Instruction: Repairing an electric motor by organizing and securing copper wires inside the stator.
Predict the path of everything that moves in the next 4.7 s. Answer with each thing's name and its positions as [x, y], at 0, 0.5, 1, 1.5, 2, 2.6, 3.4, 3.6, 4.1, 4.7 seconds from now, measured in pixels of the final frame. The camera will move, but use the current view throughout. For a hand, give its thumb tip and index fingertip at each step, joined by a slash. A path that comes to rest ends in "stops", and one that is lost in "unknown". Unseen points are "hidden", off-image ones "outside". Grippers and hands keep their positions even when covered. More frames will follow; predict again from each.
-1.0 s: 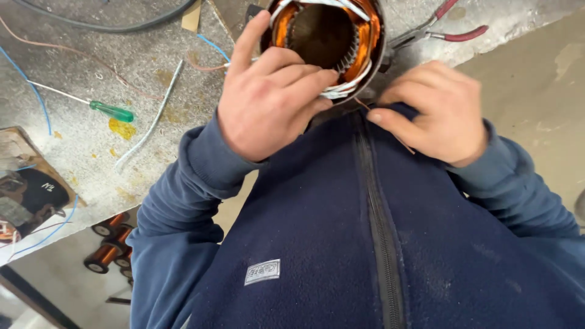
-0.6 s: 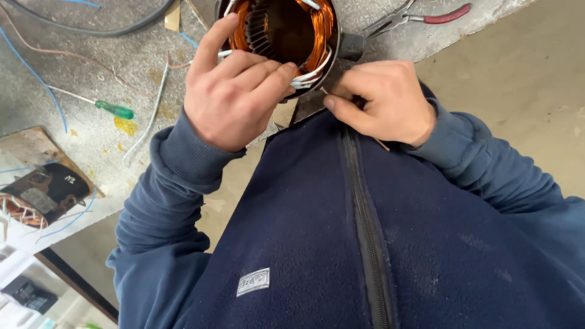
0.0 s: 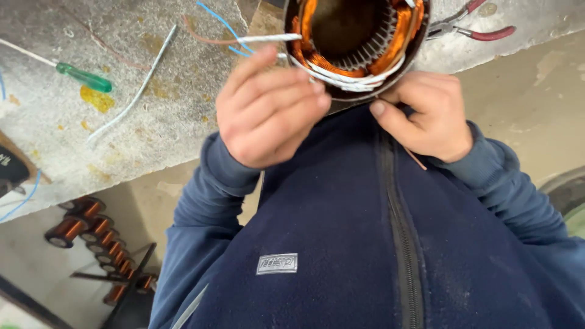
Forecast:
pair of blue lead wires: [229, 33] [229, 33] [229, 33] [229, 33] [198, 41] [247, 46] [229, 70] [232, 65] [234, 70] [238, 79]
thin copper-brown lead wire: [399, 135] [389, 112] [386, 110] [384, 108] [370, 95] [405, 128] [405, 128] [405, 128] hidden hidden
left hand: [320, 101]/[326, 98] [304, 133]/[305, 128] [301, 127]/[302, 119] [301, 126]/[306, 118] [233, 60]/[252, 47] [255, 60]/[259, 62] [287, 83]/[284, 72] [288, 79]/[287, 68] [290, 78]/[290, 64] [275, 80]/[292, 73]
right hand: [376, 106]/[383, 102] [385, 120]/[389, 102] [389, 100]/[404, 103] [383, 115]/[385, 102] [376, 116]/[370, 100] [412, 106]/[415, 86] [416, 71]/[421, 69] [428, 76]/[430, 80] [355, 92]/[361, 88] [350, 100]/[346, 93]

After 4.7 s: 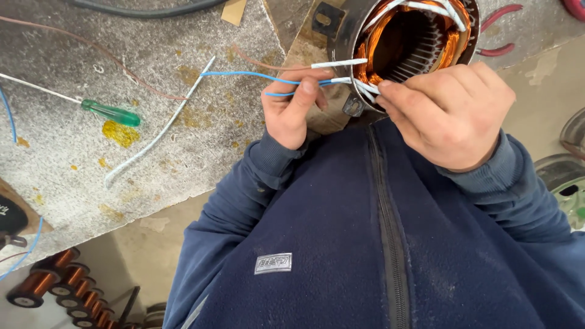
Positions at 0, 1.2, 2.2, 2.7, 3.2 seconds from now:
pair of blue lead wires: [276, 80] [282, 80] [288, 75] [301, 64] [301, 64]
brown lead wire with white sleeve: [309, 66] [309, 66] [309, 66] [309, 66] [324, 93]
left hand: [312, 80]/[326, 76] [315, 84]/[324, 75] [325, 90]/[325, 84] [301, 67]/[296, 39] [326, 107]/[327, 87]
right hand: [386, 95]/[386, 87] [429, 90]/[431, 88] [430, 94]/[430, 88] [407, 81]/[407, 64] [385, 76]/[373, 63]

